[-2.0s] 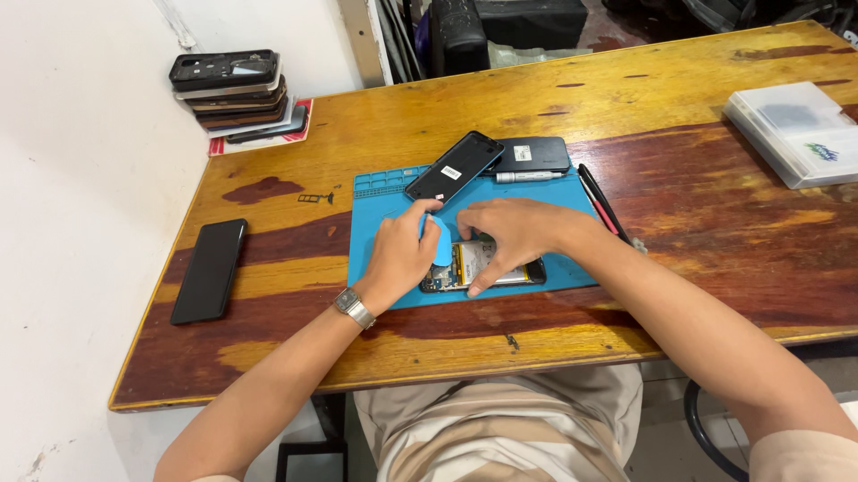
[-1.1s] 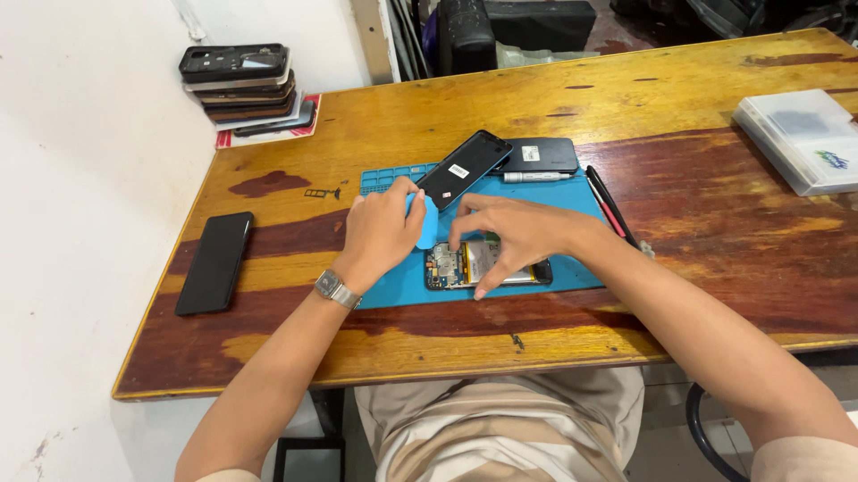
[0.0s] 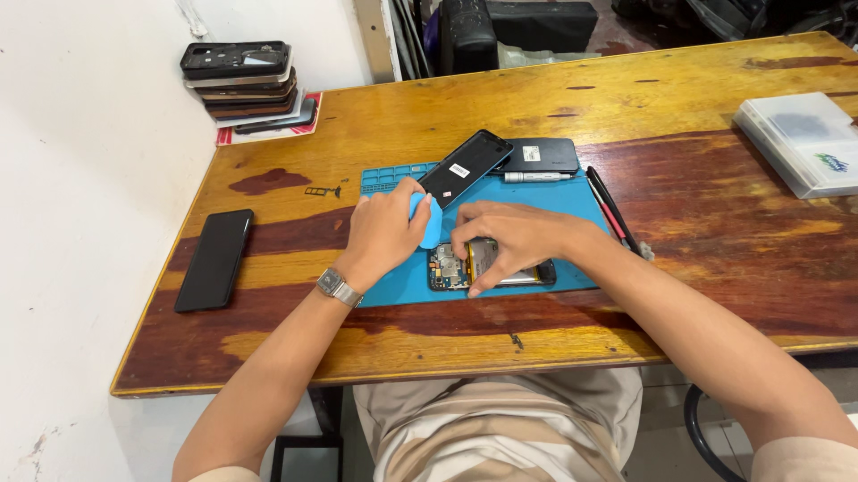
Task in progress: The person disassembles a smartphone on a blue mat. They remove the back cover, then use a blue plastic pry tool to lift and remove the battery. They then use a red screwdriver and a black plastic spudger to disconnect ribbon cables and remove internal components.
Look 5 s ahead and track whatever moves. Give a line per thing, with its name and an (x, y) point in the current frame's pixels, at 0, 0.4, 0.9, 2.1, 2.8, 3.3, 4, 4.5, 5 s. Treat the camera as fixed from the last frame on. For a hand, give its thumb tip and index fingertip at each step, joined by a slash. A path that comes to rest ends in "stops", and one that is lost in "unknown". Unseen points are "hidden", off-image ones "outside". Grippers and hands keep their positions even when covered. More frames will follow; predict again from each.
left hand: (430, 200)/(421, 197) (430, 201)/(421, 197) (431, 200)/(421, 196) (459, 268)/(453, 216) (455, 275)/(447, 222) stops

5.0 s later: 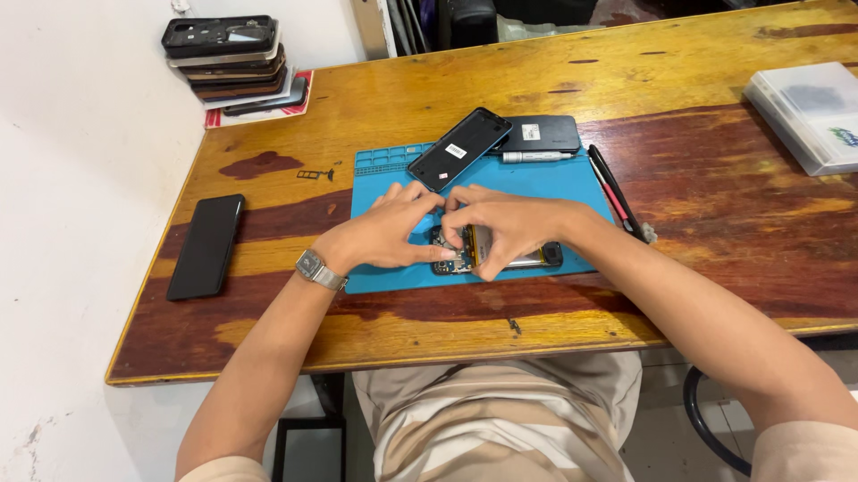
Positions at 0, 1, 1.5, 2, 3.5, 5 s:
right hand: (485, 278)/(465, 249) (481, 277)/(470, 234) (479, 278)/(472, 236) (478, 278)/(471, 236) (477, 279)/(468, 242) (492, 241)/(483, 236)

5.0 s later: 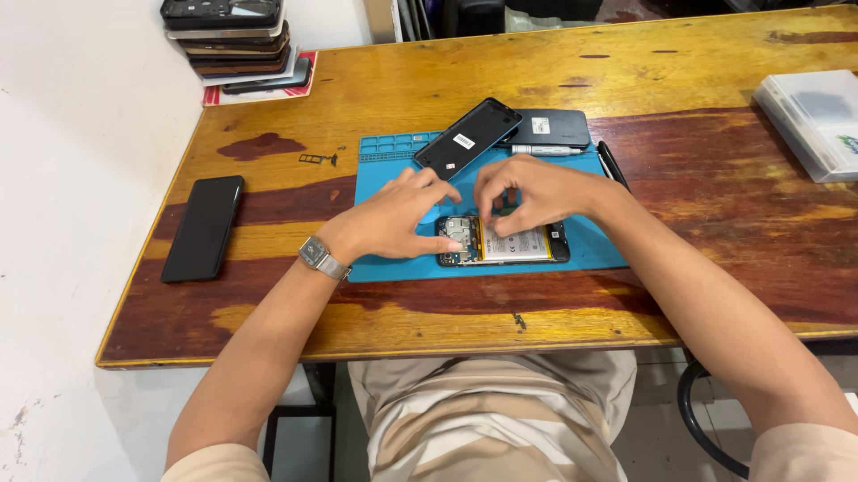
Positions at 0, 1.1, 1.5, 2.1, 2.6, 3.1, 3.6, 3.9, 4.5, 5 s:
white phone battery with yellow edges: (515, 240) (515, 239) (515, 240) (515, 238) (509, 239) (501, 235) (503, 206) (532, 165) (530, 173) (525, 184)
left hand: (455, 254)/(455, 204) (460, 251)/(464, 227) (461, 253)/(463, 232) (456, 277)/(456, 207) (450, 277)/(446, 217) (456, 276)/(459, 220) (458, 275)/(458, 215) (460, 278)/(461, 214) (463, 279)/(477, 240) (466, 278)/(460, 251)
right hand: (499, 235)/(490, 230) (494, 231)/(481, 228) (494, 232)/(488, 225) (497, 270)/(480, 217) (504, 228)/(503, 213) (494, 212)/(499, 207) (492, 173)/(492, 171) (524, 131)/(524, 124) (522, 154)/(522, 147) (527, 167)/(524, 165)

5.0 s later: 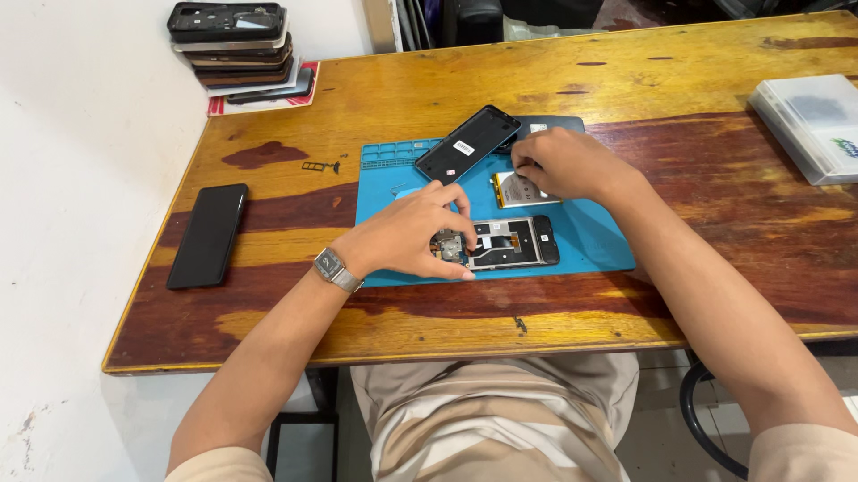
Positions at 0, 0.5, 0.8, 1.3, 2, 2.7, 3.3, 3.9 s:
opened smartphone with exposed circuit board: (492, 244) (492, 243) (491, 243) (492, 244) (492, 244) (490, 245) (495, 225) (494, 219)
left hand: (468, 282)/(462, 255) (465, 282)/(466, 239) (464, 282)/(473, 234) (467, 282)/(478, 218) (464, 282)/(469, 212) (455, 276)/(453, 226) (464, 250)/(460, 208) (468, 218)/(459, 208)
right hand: (527, 172)/(524, 170) (501, 187)/(497, 180) (505, 196)/(498, 192) (503, 197)/(496, 194) (499, 225)/(499, 215) (501, 275)/(494, 225) (498, 241)/(495, 219) (497, 211)/(505, 220)

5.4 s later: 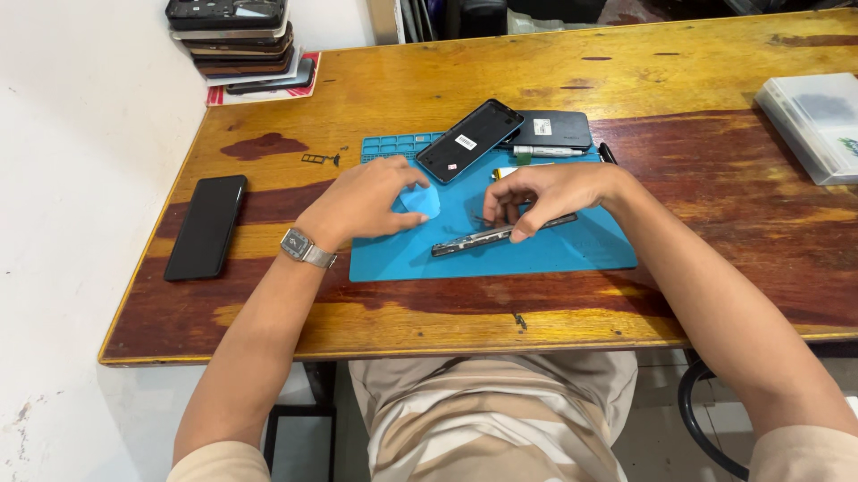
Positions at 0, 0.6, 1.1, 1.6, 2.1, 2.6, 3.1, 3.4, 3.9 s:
opened smartphone with exposed circuit board: (504, 234) (486, 199) (459, 153) (452, 162) (452, 162) (434, 145) (434, 132) (430, 140) (431, 152)
left hand: (423, 221)/(423, 187) (423, 177)/(418, 166) (459, 203)/(469, 184) (449, 168)/(453, 178) (449, 170)/(453, 177) (431, 145)/(435, 152) (452, 183)/(422, 118) (453, 197)/(428, 110) (458, 209)/(441, 119)
right hand: (517, 243)/(493, 229) (508, 225)/(476, 169) (455, 202)/(476, 120) (473, 178)/(470, 131) (484, 175)/(469, 132) (457, 218)/(463, 133) (459, 213)/(457, 135) (461, 215)/(469, 153) (459, 210)/(464, 137)

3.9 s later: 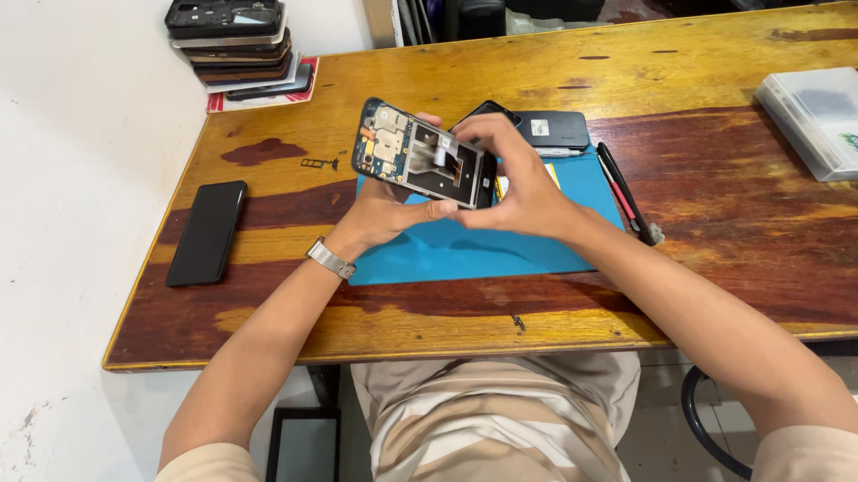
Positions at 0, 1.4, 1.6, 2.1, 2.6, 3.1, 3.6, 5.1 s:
opened smartphone with exposed circuit board: (425, 155) (455, 213) (466, 219) (474, 238) (477, 235) (479, 236) (469, 234) (452, 230)
red screwdriver: (618, 194) (618, 194) (618, 194) (618, 194) (618, 194) (623, 190) (539, 181) (485, 176)
left hand: (453, 212)/(435, 123) (431, 249)/(430, 204) (435, 255)/(433, 211) (451, 273)/(440, 216) (457, 272)/(446, 218) (459, 274)/(450, 217) (448, 269)/(439, 214) (467, 264)/(489, 229)
right hand: (455, 213)/(458, 139) (501, 248)/(505, 200) (495, 196)/(519, 180) (526, 169)/(540, 141) (590, 179)/(609, 158) (585, 167)/(608, 149) (558, 199)/(563, 178) (496, 208)/(501, 205)

